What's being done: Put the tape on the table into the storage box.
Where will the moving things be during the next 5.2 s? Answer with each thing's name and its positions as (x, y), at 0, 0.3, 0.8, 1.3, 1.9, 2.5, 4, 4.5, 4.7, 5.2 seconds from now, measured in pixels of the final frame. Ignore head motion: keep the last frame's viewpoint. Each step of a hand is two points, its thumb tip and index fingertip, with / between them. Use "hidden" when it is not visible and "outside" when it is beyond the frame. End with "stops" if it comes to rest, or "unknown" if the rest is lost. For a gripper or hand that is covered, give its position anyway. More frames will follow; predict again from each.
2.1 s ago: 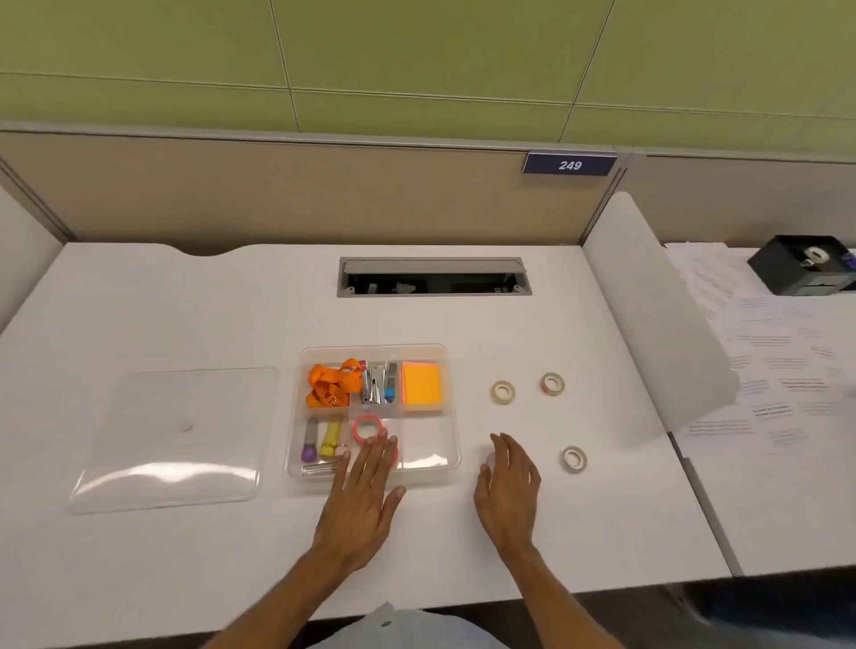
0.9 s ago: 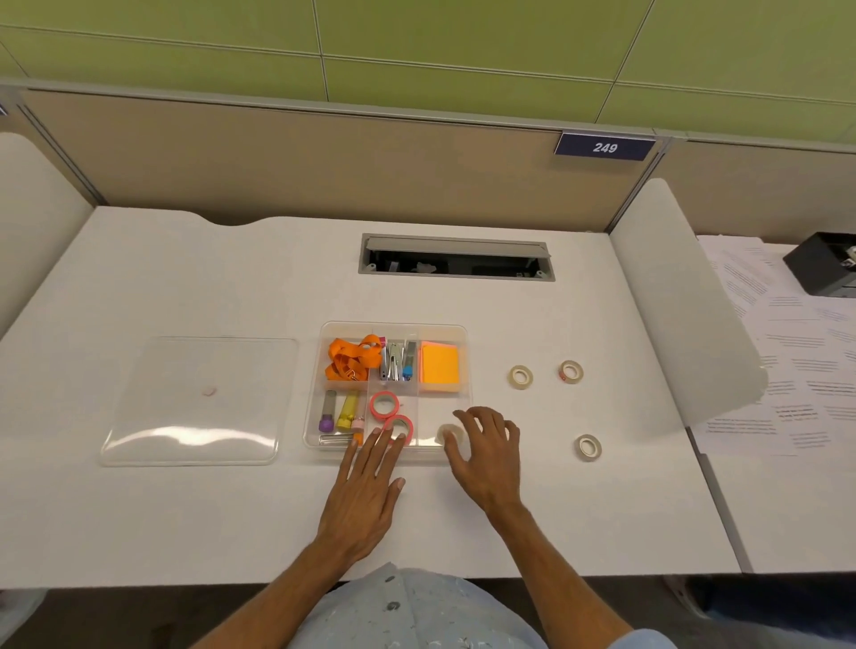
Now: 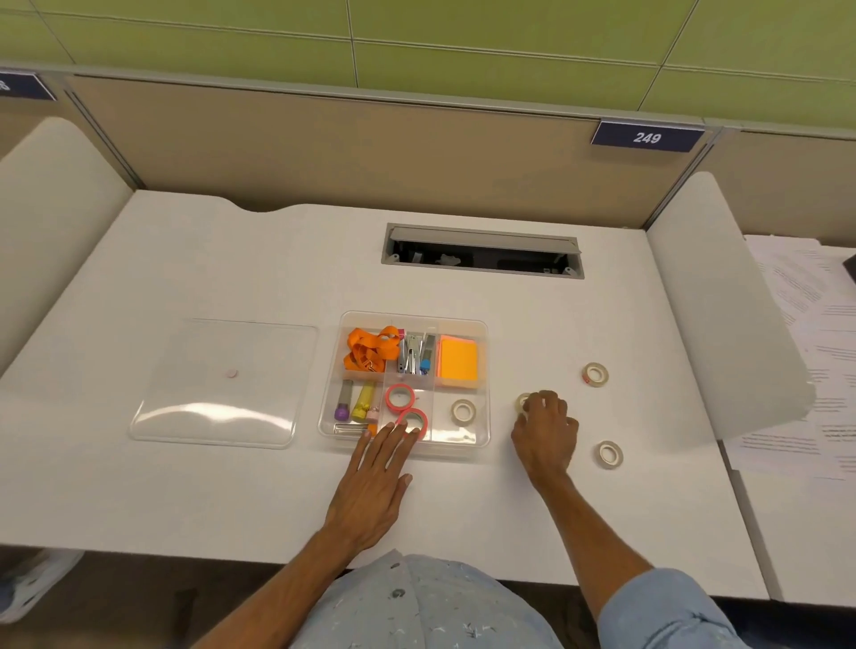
small beige tape roll: (524, 403) (515, 401) (458, 429) (443, 421) stops
small beige tape roll: (609, 454) (609, 454) (609, 454) (615, 458) (575, 446) (472, 422) (465, 436) (465, 436) (465, 436) hidden
small beige tape roll: (595, 375) (595, 375) (595, 375) (595, 375) (595, 375) (595, 375) (574, 390) (540, 421) (515, 415) (469, 428)
right hand: (530, 417)/(533, 405) (508, 412)/(523, 402) (454, 433)/(462, 415) (566, 444)/(578, 424) (571, 465)/(580, 440) (467, 434)/(474, 409) (568, 417)/(570, 394) (540, 432)/(543, 419) (512, 424)/(520, 408) (461, 437)/(467, 413)

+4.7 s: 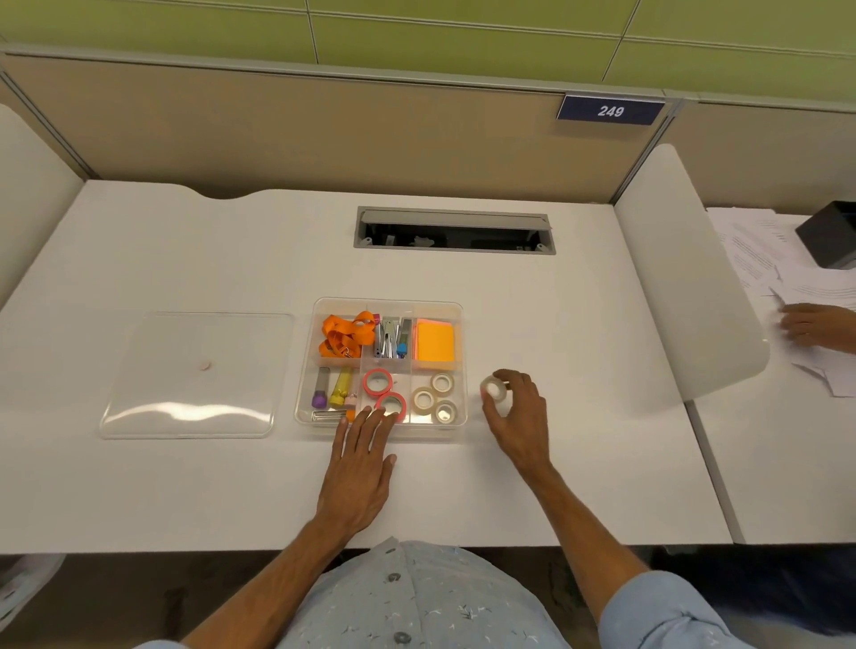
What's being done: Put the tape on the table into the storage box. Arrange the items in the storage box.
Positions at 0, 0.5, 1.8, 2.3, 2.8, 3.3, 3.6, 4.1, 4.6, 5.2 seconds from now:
small beige tape roll: (492, 388) (448, 404) hidden (418, 399) stops
right hand: (490, 397)/(497, 381) (441, 412)/(446, 390) (438, 395)/(437, 381) (411, 408)/(420, 382) (410, 402)/(423, 377) (437, 390)/(445, 363) (436, 392)/(441, 373) (437, 395)/(442, 376) (446, 412)/(447, 395) (427, 411)/(425, 385)

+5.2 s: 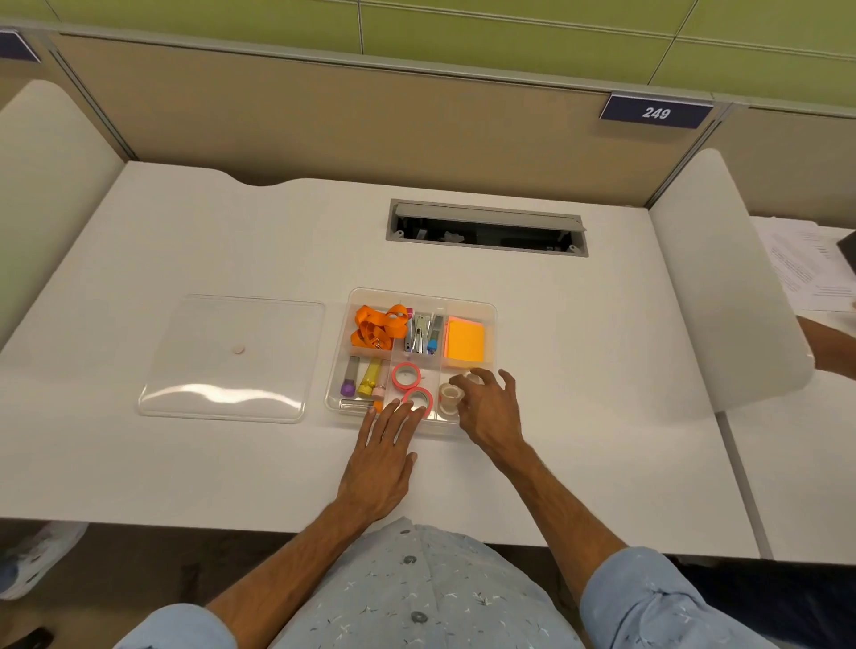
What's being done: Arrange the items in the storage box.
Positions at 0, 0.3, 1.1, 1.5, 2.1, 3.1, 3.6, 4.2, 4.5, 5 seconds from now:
small beige tape roll: (451, 401) (451, 401) (451, 401) (451, 401) hidden (473, 391) (470, 383) stops
small beige tape roll: (452, 395) (451, 394) (469, 407) (470, 411) hidden (464, 411) stops
right hand: (458, 407)/(456, 381) (460, 401)/(456, 388) (479, 406)/(468, 391) (476, 412)/(461, 395) (441, 405)/(450, 385) (465, 399)/(470, 380) (463, 402)/(454, 383) stops

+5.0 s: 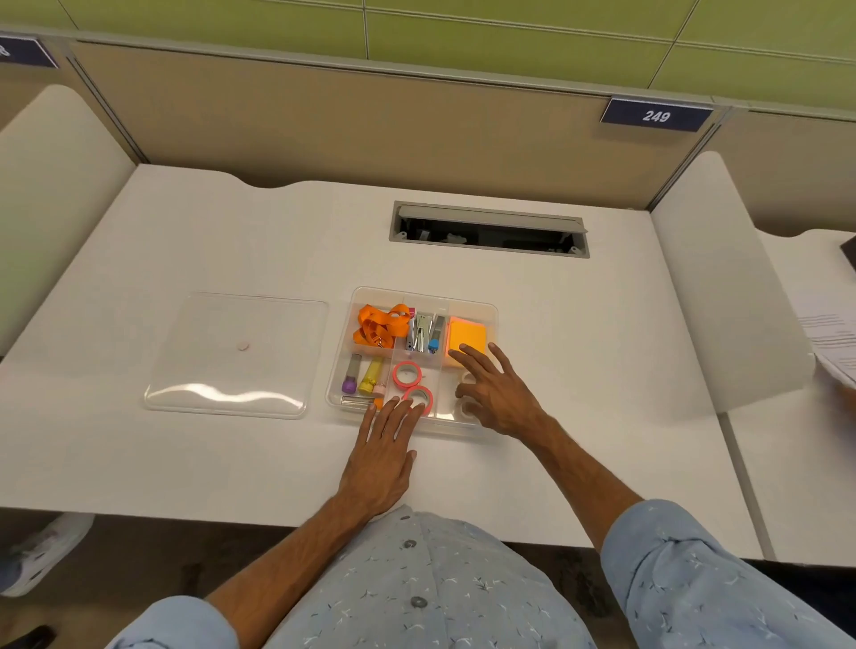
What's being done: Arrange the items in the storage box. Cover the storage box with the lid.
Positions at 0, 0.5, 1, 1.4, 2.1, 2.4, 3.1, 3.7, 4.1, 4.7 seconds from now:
clear plastic lid: (241, 352) (241, 352) (241, 352) (241, 352) (241, 352) (241, 352) (241, 352) (232, 359) (199, 353) (262, 319)
left hand: (416, 446)/(416, 404) (416, 447)/(416, 405) (416, 447)/(415, 404) (417, 450)/(416, 406) (418, 450)/(416, 406) (404, 436)/(401, 396) (229, 428)/(222, 393) (199, 427)/(213, 416) (168, 388)/(177, 381) (127, 288)/(96, 266)
right hand: (464, 403)/(459, 392) (466, 408)/(450, 399) (471, 407)/(453, 391) (476, 395)/(459, 373) (472, 392)/(450, 374) (459, 377)/(430, 355) (295, 426)/(265, 396) (302, 432)/(258, 394) (286, 363)/(263, 342) (349, 286)/(343, 302)

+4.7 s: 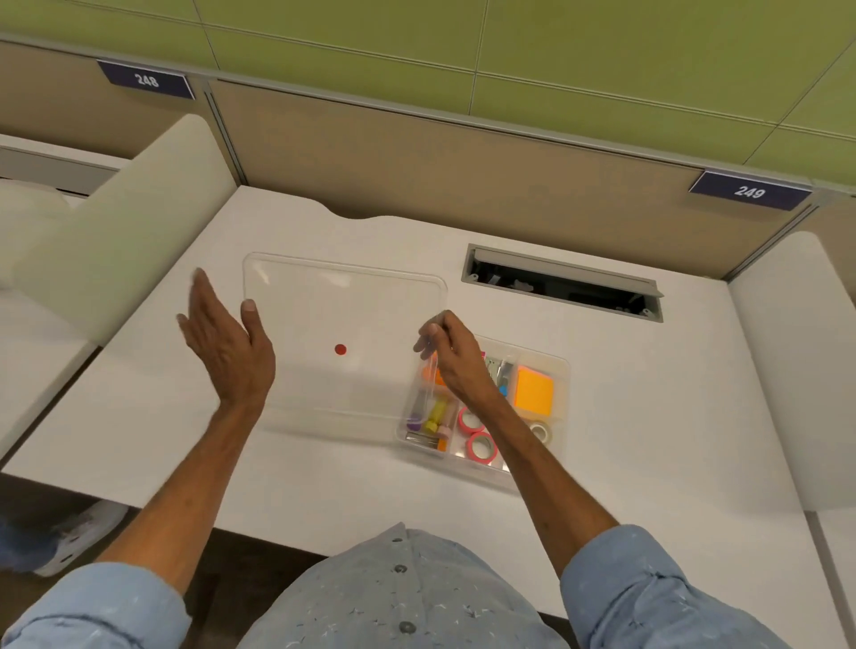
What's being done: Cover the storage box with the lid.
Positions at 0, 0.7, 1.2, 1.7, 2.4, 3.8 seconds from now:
clear plastic lid: (342, 345) (473, 392) (484, 399) stops
left hand: (244, 306)/(220, 283) (400, 361)/(405, 352) (412, 373)/(415, 354) (412, 377)/(408, 377) (456, 403)/(426, 370) (453, 360)/(445, 331)
right hand: (439, 328)/(431, 342) (564, 403)/(572, 392) (579, 422)/(579, 405) (578, 413)/(578, 397) (532, 415)/(561, 390) (533, 364)/(549, 341)

